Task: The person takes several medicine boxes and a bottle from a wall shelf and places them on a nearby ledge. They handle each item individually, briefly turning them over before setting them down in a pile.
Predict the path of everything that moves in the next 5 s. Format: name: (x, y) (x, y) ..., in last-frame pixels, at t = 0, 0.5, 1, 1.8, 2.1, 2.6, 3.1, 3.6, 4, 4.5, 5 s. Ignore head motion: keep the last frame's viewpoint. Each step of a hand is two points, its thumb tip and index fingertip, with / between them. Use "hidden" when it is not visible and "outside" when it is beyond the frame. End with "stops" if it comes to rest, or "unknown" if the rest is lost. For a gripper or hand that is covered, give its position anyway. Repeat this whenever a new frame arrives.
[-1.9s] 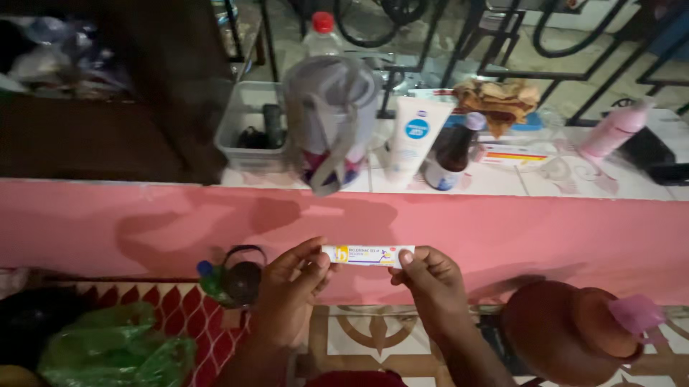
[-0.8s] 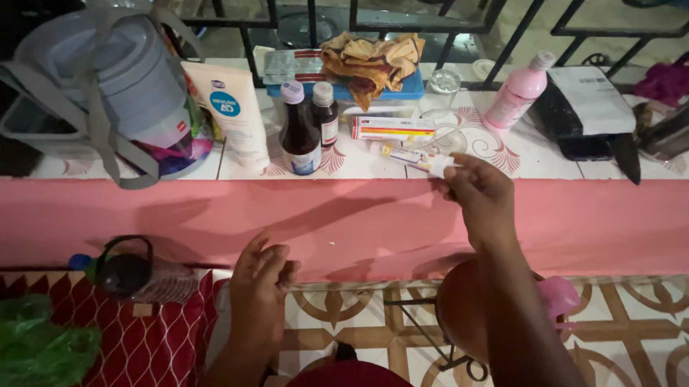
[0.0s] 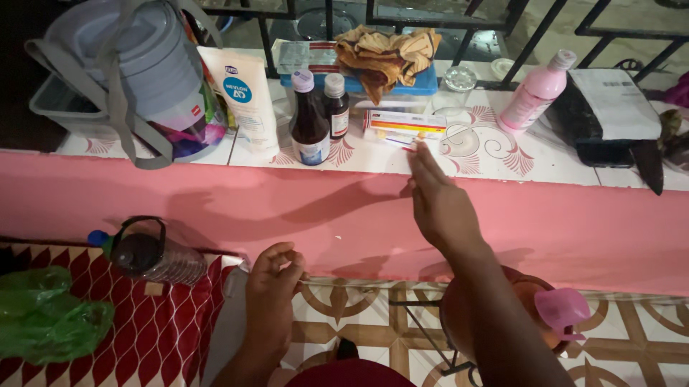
white tube with purple stripe: hidden hidden hidden hidden outside outside outside outside outside (180, 246) (232, 256)
left hand: (298, 259)/(295, 248) (286, 260)/(277, 243) (253, 254)/(240, 237) (133, 222)/(129, 207) (54, 199)/(46, 180) outside outside outside outside (132, 232)/(156, 245) (186, 277)/(201, 282)
right hand: (413, 184)/(411, 154) (385, 218)/(394, 184) (354, 234)/(355, 208) (226, 210)/(217, 202) (120, 196)/(106, 183) outside outside outside (72, 182)/(68, 159) (203, 255)/(204, 236) (266, 238)/(282, 216)

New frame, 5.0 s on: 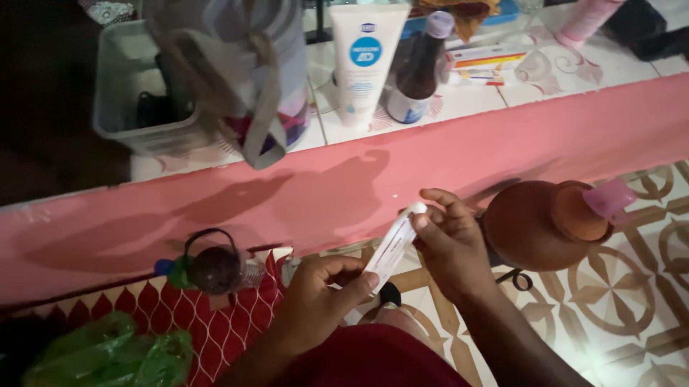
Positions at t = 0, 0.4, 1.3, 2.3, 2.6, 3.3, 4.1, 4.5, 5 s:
white tube with purple stripe: (394, 246) (419, 200) (485, 197) (524, 199) (521, 199) (507, 200) (518, 106) (536, 99) (536, 99)
left hand: (374, 280)/(377, 281) (411, 228)/(412, 233) (495, 225)/(483, 228) (479, 200)/(484, 207) (468, 202)/(474, 205) (454, 204)/(455, 199) (436, 210)/(433, 213) (437, 213)/(433, 211) (425, 207)/(421, 205)
right hand: (417, 219)/(419, 193) (434, 233)/(426, 223) (499, 214)/(487, 217) (512, 208)/(506, 188) (513, 205)/(509, 183) (521, 196)/(518, 187) (528, 129)/(526, 107) (504, 163)/(513, 126) (492, 184)/(500, 143)

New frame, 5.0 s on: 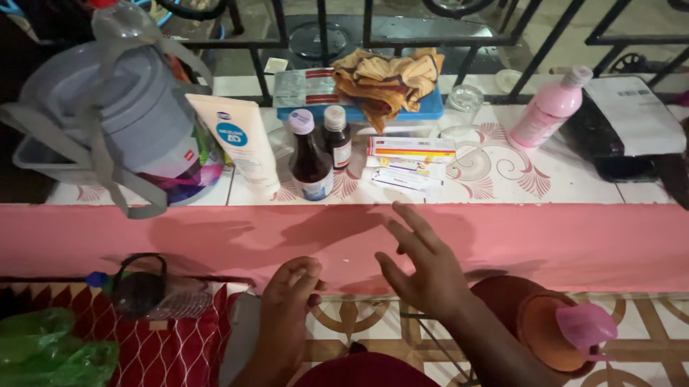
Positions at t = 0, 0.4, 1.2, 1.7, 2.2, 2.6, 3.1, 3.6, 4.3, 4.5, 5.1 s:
red and white medicine box: hidden hidden hidden outside outside outside outside (42, 179) (243, 223) (280, 219) (371, 214)
left hand: (314, 270)/(317, 267) (274, 271)/(266, 251) (46, 192)/(22, 159) outside outside outside outside (76, 249)/(84, 198) (222, 227)/(232, 198) (266, 225)/(263, 197) (363, 217)/(353, 199)
right hand: (379, 259)/(385, 220) (353, 268)/(355, 236) (102, 222)/(49, 152) outside outside outside outside (81, 231)/(79, 173) (289, 263)/(288, 234) (332, 247)/(337, 217) (426, 230)/(430, 213)

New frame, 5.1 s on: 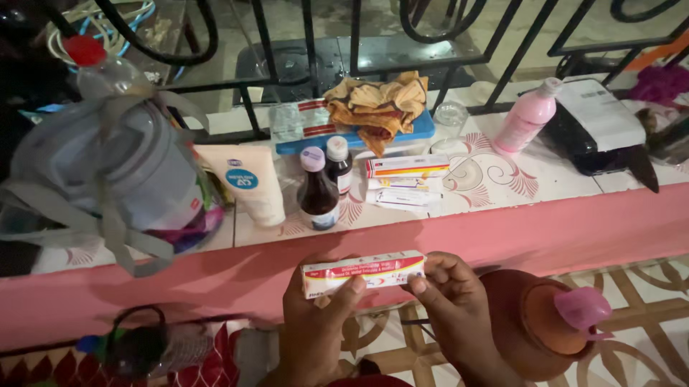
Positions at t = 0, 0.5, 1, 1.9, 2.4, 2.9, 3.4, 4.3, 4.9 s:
red and white medicine box: (363, 273) (397, 270) (397, 283) (415, 274) (430, 172) (423, 157) (423, 163) stops
left hand: (356, 280)/(341, 257) (357, 276)/(353, 260) (353, 279)/(356, 273) (353, 276)/(356, 259) (349, 278)/(351, 256) (339, 283)/(348, 271) (333, 284)/(340, 270) (290, 296)/(293, 275) (226, 329)/(220, 280)
right hand: (419, 280)/(420, 261) (442, 265)/(439, 245) (438, 272)/(435, 262) (452, 270)/(450, 245) (455, 177)/(453, 156) (440, 159)/(447, 136) (430, 166)/(450, 137) (400, 272)/(411, 250) (294, 287)/(296, 275)

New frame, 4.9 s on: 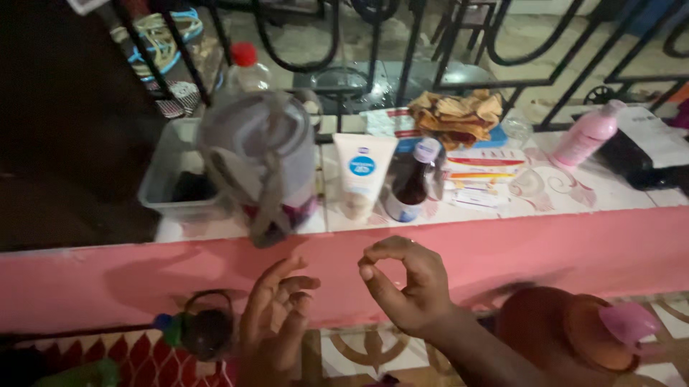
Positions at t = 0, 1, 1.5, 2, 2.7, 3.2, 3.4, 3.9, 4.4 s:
dark red ointment tube: hidden hidden hidden outside outside outside outside (285, 295) (390, 281)
left hand: (304, 304)/(295, 262) outside outside outside outside outside outside (259, 322)/(261, 305) (353, 297)/(358, 281)
right hand: (367, 269)/(370, 258) outside outside outside outside outside (60, 276)/outside (269, 332)/(261, 312) (375, 300)/(366, 289)

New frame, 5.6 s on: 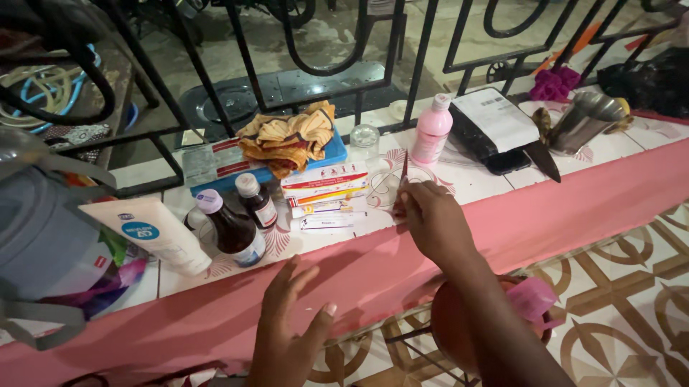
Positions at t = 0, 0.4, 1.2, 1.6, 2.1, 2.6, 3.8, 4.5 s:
dark red ointment tube: (404, 188) (390, 185) (404, 205) (404, 205) (404, 205) hidden hidden hidden
left hand: (328, 311)/(312, 272) (328, 299)/(310, 261) (294, 264)/(274, 225) (179, 241)/(135, 196) outside outside outside outside
right hand: (405, 199)/(399, 191) (391, 217)/(388, 202) (371, 220)/(379, 193) (293, 219)/(293, 188) (37, 292)/outside outside unknown

